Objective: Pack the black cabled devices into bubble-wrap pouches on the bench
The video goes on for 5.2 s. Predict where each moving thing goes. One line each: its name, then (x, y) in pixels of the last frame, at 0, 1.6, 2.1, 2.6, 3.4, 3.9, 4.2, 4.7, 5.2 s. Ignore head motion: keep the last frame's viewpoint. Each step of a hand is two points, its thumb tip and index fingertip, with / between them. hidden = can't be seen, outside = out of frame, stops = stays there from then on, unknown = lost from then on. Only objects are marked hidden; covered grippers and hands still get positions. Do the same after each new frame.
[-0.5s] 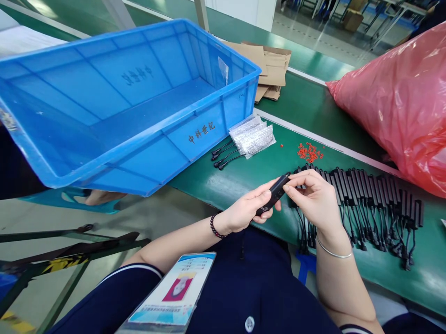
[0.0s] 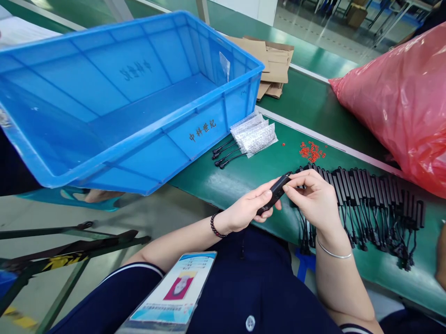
black cabled device: (274, 194) (256, 161) (279, 158) (301, 155) (249, 161) (316, 166) (296, 180) (280, 185) (257, 161)
bubble-wrap pouch: hidden hidden hidden outside (261, 152) (257, 147) (237, 145) (248, 151) (254, 160)
left hand: (274, 190)/(283, 177) (239, 154)/(254, 156) unknown
right hand: (286, 186)/(287, 188) (434, 167)/(430, 167) unknown

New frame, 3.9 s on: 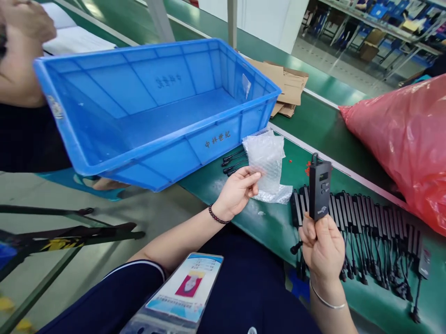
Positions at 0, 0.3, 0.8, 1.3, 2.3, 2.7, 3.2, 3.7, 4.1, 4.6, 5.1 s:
black cabled device: (320, 189) (301, 199) (286, 201) (264, 176) (270, 160) stops
bubble-wrap pouch: (266, 162) (248, 159) (257, 166) (262, 174) (270, 160) stops
bubble-wrap pouch: (275, 194) (275, 194) (275, 194) (275, 194) (295, 212) (264, 182) (270, 223) (260, 226) stops
black cabled device: (295, 210) (295, 210) (295, 210) (295, 210) (295, 210) (295, 210) (301, 198) (278, 212) (276, 215) stops
left hand: (263, 175)/(258, 171) (254, 161)/(254, 159) (263, 173)/(264, 169) (272, 198)/(271, 187) (292, 193)/(288, 187) (262, 180)/(261, 174) (282, 230)/(287, 208) (276, 206)/(282, 203) (279, 217)/(288, 204) (276, 217)/(285, 205) (276, 215)/(285, 202)
right hand: (321, 215)/(307, 214) (308, 226)/(302, 233) (297, 227)/(293, 239) (278, 224)/(274, 231) (314, 207)/(307, 203) (298, 232)/(305, 239) (302, 232)/(301, 239) (300, 214)/(301, 206) (291, 210)/(289, 209) (290, 208)/(289, 210) (288, 207)/(287, 208)

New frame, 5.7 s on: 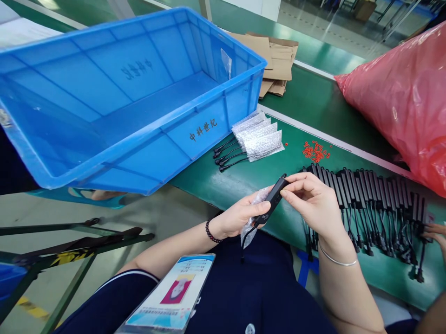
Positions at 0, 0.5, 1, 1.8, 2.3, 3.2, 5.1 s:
bubble-wrap pouch: (254, 215) (253, 214) (251, 215) (251, 215) (252, 210) (260, 196) hidden
black cabled device: (271, 200) (269, 198) (269, 199) (268, 199) (267, 195) (280, 176) (355, 182)
left hand: (272, 202)/(281, 186) (269, 201)/(279, 184) (267, 201)/(279, 185) (268, 203)/(278, 185) (268, 198)/(275, 180) (265, 188)/(273, 173) unknown
right hand: (285, 191)/(284, 193) (284, 191)/(282, 190) (282, 190)/(281, 191) (282, 188)/(283, 192) (279, 186)/(280, 188) (279, 201)/(271, 206) (341, 223)/(326, 222)

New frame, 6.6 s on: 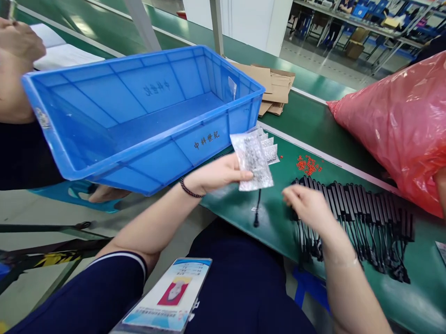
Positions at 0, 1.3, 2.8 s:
bubble-wrap pouch: (252, 161) (267, 153) (268, 158)
black cabled device: (254, 162) (266, 153) (267, 158)
black cabled device: (292, 198) (292, 198) (275, 204)
left hand: (258, 180)/(264, 172) (268, 165)/(275, 160) (281, 210)/(285, 190)

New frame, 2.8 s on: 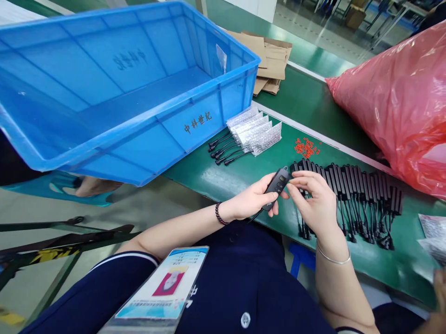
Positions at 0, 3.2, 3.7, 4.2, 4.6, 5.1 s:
black cabled device: (276, 187) hidden (295, 171) (263, 174) (262, 169) (269, 157)
bubble-wrap pouch: hidden outside (310, 162) (271, 167) (284, 161) (261, 129)
right hand: (292, 188)/(291, 185) outside (318, 180)/(317, 178) (288, 177)/(295, 171) (295, 175)/(294, 173) (268, 189)/(262, 196)

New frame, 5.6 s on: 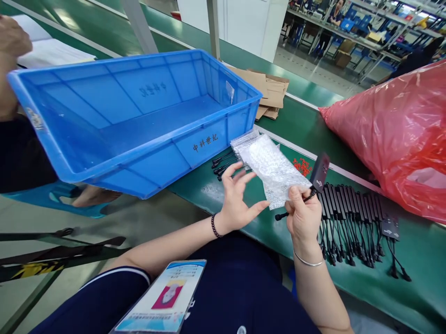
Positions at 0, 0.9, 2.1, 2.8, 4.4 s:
black cabled device: (319, 174) (274, 191) (260, 147) (267, 166) (267, 166)
bubble-wrap pouch: (275, 170) (248, 161) (262, 144) (268, 165) (268, 165)
bubble-wrap pouch: (276, 192) (276, 192) (273, 186) (276, 180) (329, 224)
black cabled device: (291, 194) (291, 194) (291, 194) (291, 194) (316, 215)
left hand: (269, 202)/(264, 178) (258, 158)/(259, 162) (257, 156)/(254, 158) (282, 192)/(280, 186) (319, 225)/(317, 211)
right hand: (289, 186)/(293, 194) (268, 217)/(266, 227) (272, 202)/(278, 199) (276, 204)/(276, 206) (295, 247)/(295, 252)

